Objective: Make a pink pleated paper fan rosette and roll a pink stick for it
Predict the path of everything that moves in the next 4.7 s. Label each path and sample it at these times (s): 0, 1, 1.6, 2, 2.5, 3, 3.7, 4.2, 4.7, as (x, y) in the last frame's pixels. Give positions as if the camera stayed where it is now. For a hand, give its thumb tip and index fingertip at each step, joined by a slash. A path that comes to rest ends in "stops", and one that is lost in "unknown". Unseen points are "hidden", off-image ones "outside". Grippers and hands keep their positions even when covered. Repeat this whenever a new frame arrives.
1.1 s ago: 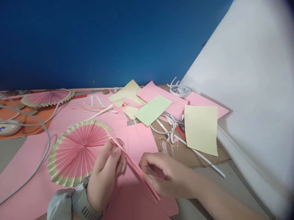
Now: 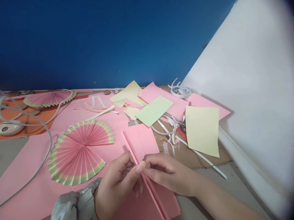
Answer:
narrow rolled pink paper strip: (143, 174) (151, 188) (146, 183) (147, 186) (148, 189) (145, 195) (143, 195) (140, 192) (142, 193)
left hand: (145, 161)/(142, 172) (156, 180)/(140, 193) (145, 169)/(146, 186) (153, 174)/(141, 193) (156, 178)/(147, 196) (155, 175)/(151, 193) (154, 169)/(147, 193) (148, 169)/(146, 188) (152, 172)/(145, 192)
right hand: (142, 168)/(153, 178) (144, 167)/(152, 172) (150, 162)/(153, 168) (152, 167)/(155, 172) (146, 165)/(150, 171) (145, 160)/(152, 174) (148, 153)/(155, 169) (150, 165)/(150, 169) (149, 162)/(154, 171)

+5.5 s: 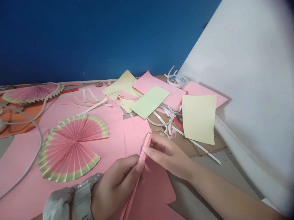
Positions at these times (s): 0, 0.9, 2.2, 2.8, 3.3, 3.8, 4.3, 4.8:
narrow rolled pink paper strip: (136, 182) (144, 175) (143, 163) (136, 155) (133, 147) (128, 140) (127, 133) (126, 134)
left hand: (142, 162)/(139, 182) (141, 159)/(133, 176) (140, 159)/(139, 177) (137, 155)/(136, 166) (137, 157)/(135, 172) (137, 156)/(136, 170) (140, 161)/(138, 174) (139, 164)/(139, 173)
right hand: (143, 147)/(149, 156) (145, 158)/(153, 161) (143, 155)/(151, 162) (142, 158)/(151, 164) (142, 155)/(150, 163) (144, 161)/(148, 167) (144, 158)/(153, 164) (147, 159)/(155, 163)

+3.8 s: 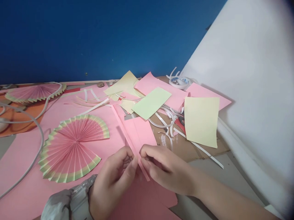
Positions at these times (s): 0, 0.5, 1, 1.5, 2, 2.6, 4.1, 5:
narrow rolled pink paper strip: (130, 141) (128, 134) (128, 135) (126, 135) (125, 136) (121, 138) (109, 154) (114, 151)
left hand: (139, 158)/(138, 172) (142, 163)/(140, 177) (141, 166)/(140, 176) (140, 162)/(138, 177) (140, 159)/(144, 183) (140, 155)/(140, 177) (136, 155)/(142, 175) (132, 150)/(137, 176)
right hand: (145, 163)/(150, 169) (145, 160)/(155, 166) (149, 161)/(157, 165) (148, 161)/(154, 169) (148, 164)/(149, 170) (142, 165)/(146, 171) (143, 153)/(142, 156) (147, 158)/(137, 156)

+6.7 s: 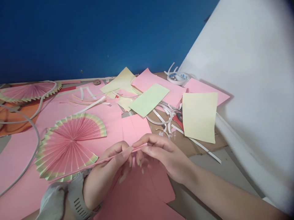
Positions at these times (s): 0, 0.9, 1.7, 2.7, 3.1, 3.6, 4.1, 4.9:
narrow rolled pink paper strip: (101, 162) (101, 160) (141, 188) (136, 187) (140, 187) (140, 189) stops
left hand: (130, 146)/(128, 166) (128, 143)/(125, 164) (137, 153)/(143, 172) (135, 155)/(137, 166) (136, 158)/(134, 170) (136, 156)/(135, 167) (136, 156)/(135, 169) (136, 158)/(134, 172)
right hand: (142, 146)/(135, 150) (141, 142)/(132, 148) (144, 157)/(152, 160) (140, 154)/(148, 161) (141, 154)/(150, 162) (140, 157)/(149, 166) (140, 156)/(152, 166) (142, 160)/(154, 167)

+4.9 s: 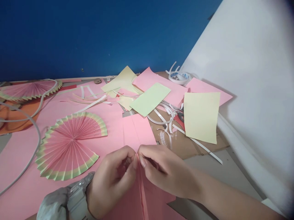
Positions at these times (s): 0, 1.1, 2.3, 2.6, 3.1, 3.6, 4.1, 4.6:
narrow rolled pink paper strip: (142, 189) (143, 192) (136, 188) (140, 187) (148, 184) (134, 186) (141, 186) (134, 188)
left hand: (137, 158)/(134, 172) (139, 160)/(141, 172) (143, 159)/(145, 172) (143, 160)/(146, 177) (147, 162)/(146, 171) (142, 152)/(147, 166) (144, 157)/(147, 166) (144, 156)/(146, 168)
right hand: (143, 160)/(155, 167) (134, 157)/(151, 165) (143, 143)/(149, 154) (140, 143)/(145, 154) (142, 139)/(146, 150) (141, 140)/(146, 150) (140, 138)/(145, 149) (138, 141)/(144, 152)

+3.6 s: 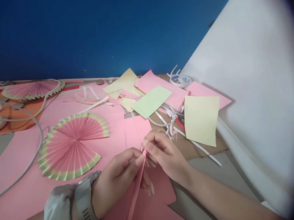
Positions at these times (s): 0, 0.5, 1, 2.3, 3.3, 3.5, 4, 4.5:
narrow rolled pink paper strip: (137, 187) (143, 187) (136, 190) (141, 182) (141, 175) (141, 175) (140, 174) (143, 174)
left hand: (145, 154)/(149, 167) (146, 159)/(149, 168) (146, 158)/(148, 170) (149, 160)/(151, 181) (143, 157)/(145, 178) (144, 158)/(145, 177) (147, 157)/(147, 172) (148, 158)/(148, 172)
right hand: (144, 141)/(149, 151) (142, 140)/(147, 150) (141, 142)/(146, 154) (147, 144)/(158, 156) (144, 149)/(152, 161) (145, 149)/(153, 159) (142, 146)/(151, 161) (143, 146)/(153, 159)

